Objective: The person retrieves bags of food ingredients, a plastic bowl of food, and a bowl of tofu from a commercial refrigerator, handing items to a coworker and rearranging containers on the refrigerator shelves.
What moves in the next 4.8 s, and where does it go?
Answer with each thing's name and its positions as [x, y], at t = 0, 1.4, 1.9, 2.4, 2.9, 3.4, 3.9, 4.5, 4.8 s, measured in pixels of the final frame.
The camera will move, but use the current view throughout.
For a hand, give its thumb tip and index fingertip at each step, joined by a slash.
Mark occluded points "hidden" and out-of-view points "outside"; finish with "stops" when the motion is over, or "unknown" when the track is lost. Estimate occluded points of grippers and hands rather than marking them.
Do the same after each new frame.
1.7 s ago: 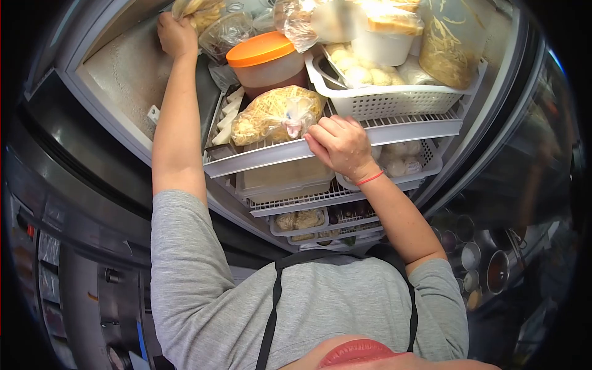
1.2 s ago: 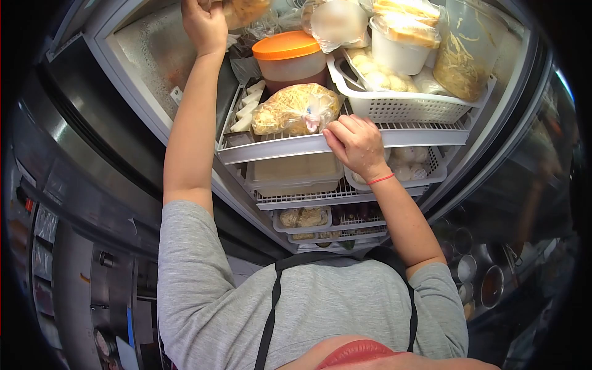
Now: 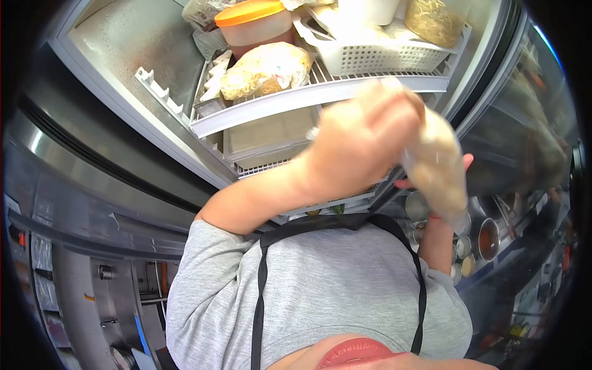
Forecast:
clear bag of yellow food chunks: [435, 162] [392, 167] [410, 181] [412, 178] [404, 172] [396, 173] [375, 163] [331, 142] [252, 161]
clear plastic box of dark food: [202, 13] hidden hidden [222, 0] [215, 8] [214, 6] hidden hidden hidden
left hand: [392, 133]/[401, 126] [205, 43]/[192, 25] [221, 18]/outside [214, 19]/outside [204, 15]/outside [217, 6]/outside unknown
right hand: [468, 150]/[416, 126] [416, 180]/[418, 149] [429, 195]/[435, 167] [428, 191]/[436, 163] [422, 187]/[426, 160] [416, 186]/[422, 159] unknown

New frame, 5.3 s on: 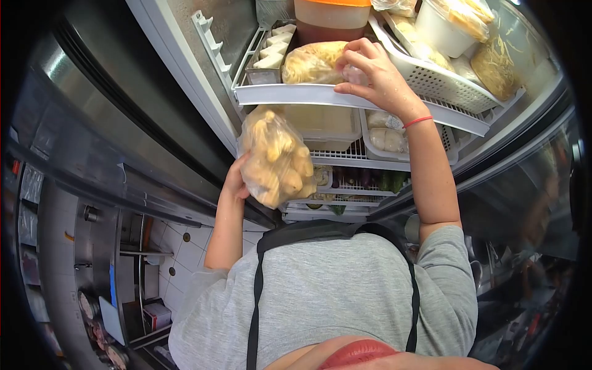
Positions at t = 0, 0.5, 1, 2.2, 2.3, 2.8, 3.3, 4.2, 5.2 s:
clear bag of yellow food chunks: [275, 157] [291, 121] stops
clear bag of shredded yellow food: [319, 63] [338, 70] [346, 152] [337, 125] stops
sauce tub with orange lid: [332, 18] [332, 18] [332, 18] [324, 21] [324, 21] [330, 29] [332, 29] [321, 28] [304, 9]
narrow metal tray of white food pieces: [273, 52] [273, 52] [273, 52] [276, 48] [272, 49] [272, 50] [271, 47] [253, 48] [252, 49]
bagged food package with handwritten label: [394, 6] [394, 6] [394, 6] [394, 6] [394, 6] [394, 6] [394, 6] [394, 6] outside
left hand: [248, 152]/[266, 143] [283, 116]/[257, 98] [280, 135]/[239, 105] [287, 74]/[262, 63] [276, 71]/[257, 67] [277, 71]/[254, 67] [272, 63]/[253, 62] [263, 76]/[246, 70] [345, 71]/[332, 48]
right hand: [340, 87]/[342, 66] [368, 68]/[365, 57] [353, 140]/[348, 138] [332, 15]/outside [332, 13]/outside [342, 19]/outside [348, 17]/[372, 1] [336, 17]/outside outside

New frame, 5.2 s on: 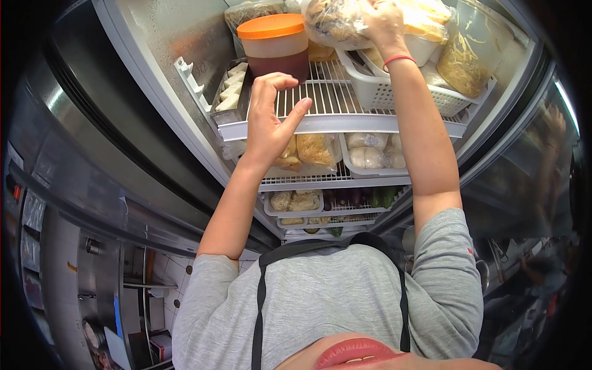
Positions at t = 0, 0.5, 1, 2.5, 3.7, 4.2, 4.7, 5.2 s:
bagged food package with handwritten label: [338, 20] [305, 111] [287, 110] [401, 225] [369, 316] outside outside outside
clear bag of pale dough wrappers: [426, 17] [426, 17] [409, 18] [482, 250] [373, 326] outside [324, 359] outside
left hand: [308, 102]/[294, 82] [255, 114]/[294, 91] [255, 131]/[261, 111] [394, 211]/[406, 208] [392, 289]/[398, 282] [351, 239]/[355, 233] [354, 250]/[359, 247] [348, 239]/[350, 236]
right hand: [356, 5]/outside [317, 148]/[311, 108] [405, 30]/outside [491, 287]/[493, 260] [379, 335]/[379, 326] outside [326, 367]/[322, 365] outside

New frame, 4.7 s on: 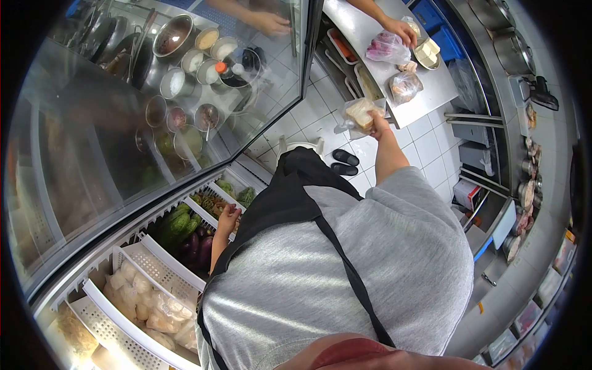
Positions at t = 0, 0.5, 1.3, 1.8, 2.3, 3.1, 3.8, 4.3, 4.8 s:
clear bag of pale dough wrappers: [361, 116] [421, 68] [399, 54] [399, 54] [399, 54] [399, 54] [399, 54] [399, 54] hidden
white lidded plastic bowl of food: [114, 365] [114, 365] [114, 365] [114, 365] [112, 362] outside [240, 150] [378, 92] [399, 67]
left hand: [241, 209]/[235, 204] [240, 218]/[236, 214] [243, 223]/[239, 219] [149, 318]/[125, 294] outside outside unknown
right hand: [367, 110]/[368, 110] [428, 71]/[434, 83] [389, 74]/[388, 82] [184, 225]/[173, 221] unknown

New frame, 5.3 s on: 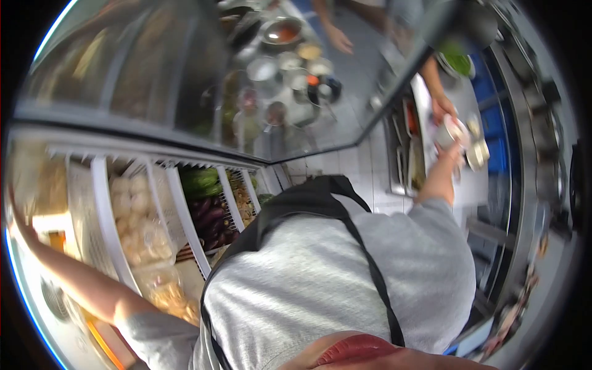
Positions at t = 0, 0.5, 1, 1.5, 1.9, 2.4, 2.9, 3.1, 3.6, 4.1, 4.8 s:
white lidded plastic bowl of food: [448, 132] [442, 94] stops
tall clear container of yellow strips: [39, 185] [50, 201] [54, 217] [88, 312] [126, 363] [121, 353] [116, 338] stops
stack of white lidded food bowls: hidden hidden hidden [45, 277] [51, 234] [51, 210] [47, 219] [44, 227] [71, 206] [182, 159] [276, 140]
right hand: [456, 137]/[455, 144] [305, 161]/[306, 150] [62, 239]/[29, 186] [116, 322]/[61, 283] [43, 245]/[27, 221] [51, 214]/[44, 184] [48, 217]/[43, 195] [42, 222]/[36, 198] [89, 210]/[68, 181] [217, 176]/[195, 144] [294, 165]/[292, 136]

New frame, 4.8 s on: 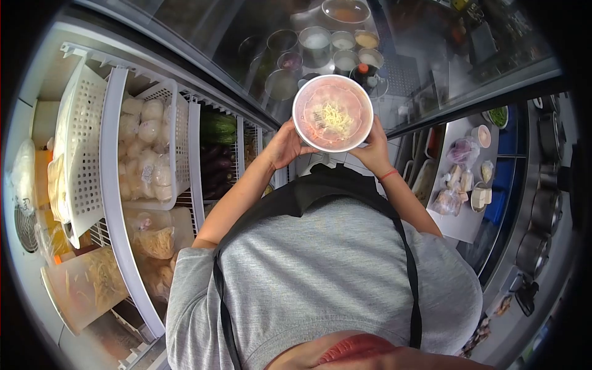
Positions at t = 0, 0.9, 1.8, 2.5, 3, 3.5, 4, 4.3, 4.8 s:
stack of white lidded food bowls: [333, 114] [326, 146] [328, 155] [332, 156] [343, 156] [356, 166] [403, 182] [430, 188] [448, 190]
left hand: [296, 116]/[313, 113] [299, 131]/[311, 127] [308, 128]/[317, 132] [320, 132]/[326, 132] [333, 134]/[336, 137] [352, 131]/[358, 145] [349, 138]/[344, 135] [323, 143]/[317, 141] [303, 150]/[299, 147]
right hand: [340, 145]/[350, 117] [352, 139]/[343, 139] [348, 139]/[335, 142] [349, 147]/[344, 142] [363, 149]/[354, 146] [373, 168]/[366, 161] [405, 191]/[398, 184] [423, 195]/[421, 188] [433, 188]/[435, 188]

